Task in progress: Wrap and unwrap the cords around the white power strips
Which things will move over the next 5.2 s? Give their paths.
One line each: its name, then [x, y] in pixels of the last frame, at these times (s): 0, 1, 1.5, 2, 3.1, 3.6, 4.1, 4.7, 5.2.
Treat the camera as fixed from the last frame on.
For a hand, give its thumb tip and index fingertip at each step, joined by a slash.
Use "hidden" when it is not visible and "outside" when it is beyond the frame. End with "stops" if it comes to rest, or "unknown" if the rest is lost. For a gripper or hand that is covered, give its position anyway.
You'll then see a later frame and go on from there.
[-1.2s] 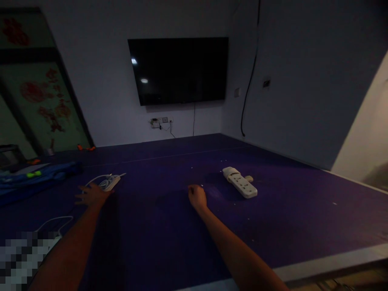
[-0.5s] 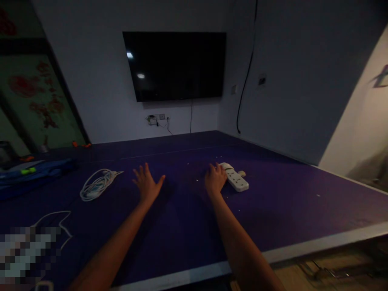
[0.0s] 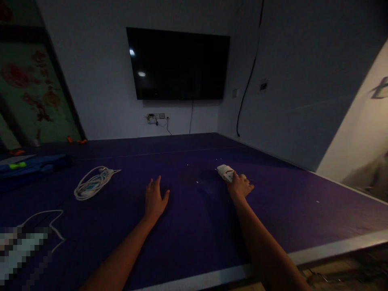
white power strip with cord and plug: [232, 179] [186, 181] [184, 182] [176, 188] [165, 191] [170, 199] [170, 197] stops
left hand: [167, 190]/[160, 176] [174, 186]/[177, 190] [167, 184]/[178, 187] [179, 191]/[183, 192] [165, 184]/[172, 186] [170, 193]/[181, 200] [171, 192]/[178, 198] [165, 189]/[177, 193] [167, 191]/[179, 196]
right hand: [229, 180]/[234, 173] [188, 179]/[185, 185] [187, 181]/[185, 187] unknown

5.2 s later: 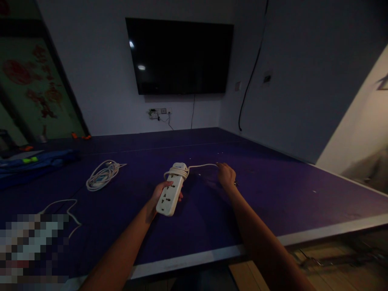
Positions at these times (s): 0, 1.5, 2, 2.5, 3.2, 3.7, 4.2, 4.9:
white power strip with cord and plug: [172, 188] [178, 210] [175, 194] [166, 182] [174, 194] [177, 198] [163, 181] [180, 210]
left hand: [172, 183]/[183, 187] [181, 206]/[185, 218] [177, 189]/[183, 196] [166, 178]/[173, 178] [175, 188]/[184, 195] [179, 192]/[184, 200] [162, 176]/[169, 175] [182, 206]/[190, 209]

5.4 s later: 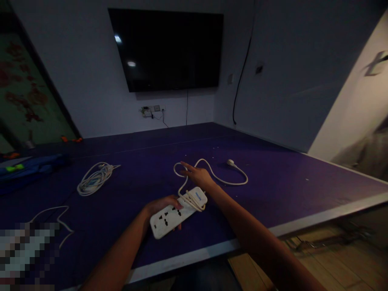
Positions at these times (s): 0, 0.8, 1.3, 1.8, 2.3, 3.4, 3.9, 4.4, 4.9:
white power strip with cord and plug: [178, 213] [161, 182] [170, 195] [169, 192] [157, 187] [154, 187] [154, 186] stops
left hand: [180, 210]/[188, 210] [159, 177]/[170, 178] [169, 189]/[180, 197] [170, 186]/[178, 192] [160, 182]/[166, 184] [153, 183]/[149, 180] [154, 177]/[147, 175] [174, 155]/[174, 155] unknown
right hand: [191, 175]/[180, 172] [206, 165]/[209, 155] [192, 173]/[186, 159] [213, 157]/[212, 152] [217, 157]/[217, 159] [216, 157]/[216, 158] [210, 158]/[209, 159] [196, 156]/[189, 148] [174, 162]/[170, 166]

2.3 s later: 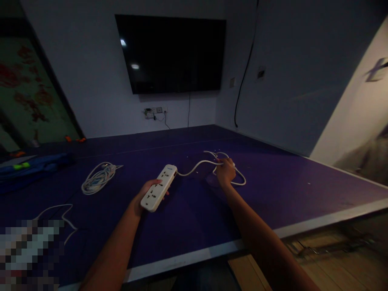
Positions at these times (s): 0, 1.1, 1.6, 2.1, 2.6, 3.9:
left hand: [162, 183]/[168, 185] [155, 184]/[151, 181] [156, 177]/[149, 176] [177, 156]/[176, 156] unknown
right hand: [219, 160]/[218, 161] [217, 159]/[217, 160] [212, 160]/[211, 161] [198, 158]/[191, 150] [177, 163]/[173, 167] [204, 122]/[198, 125]

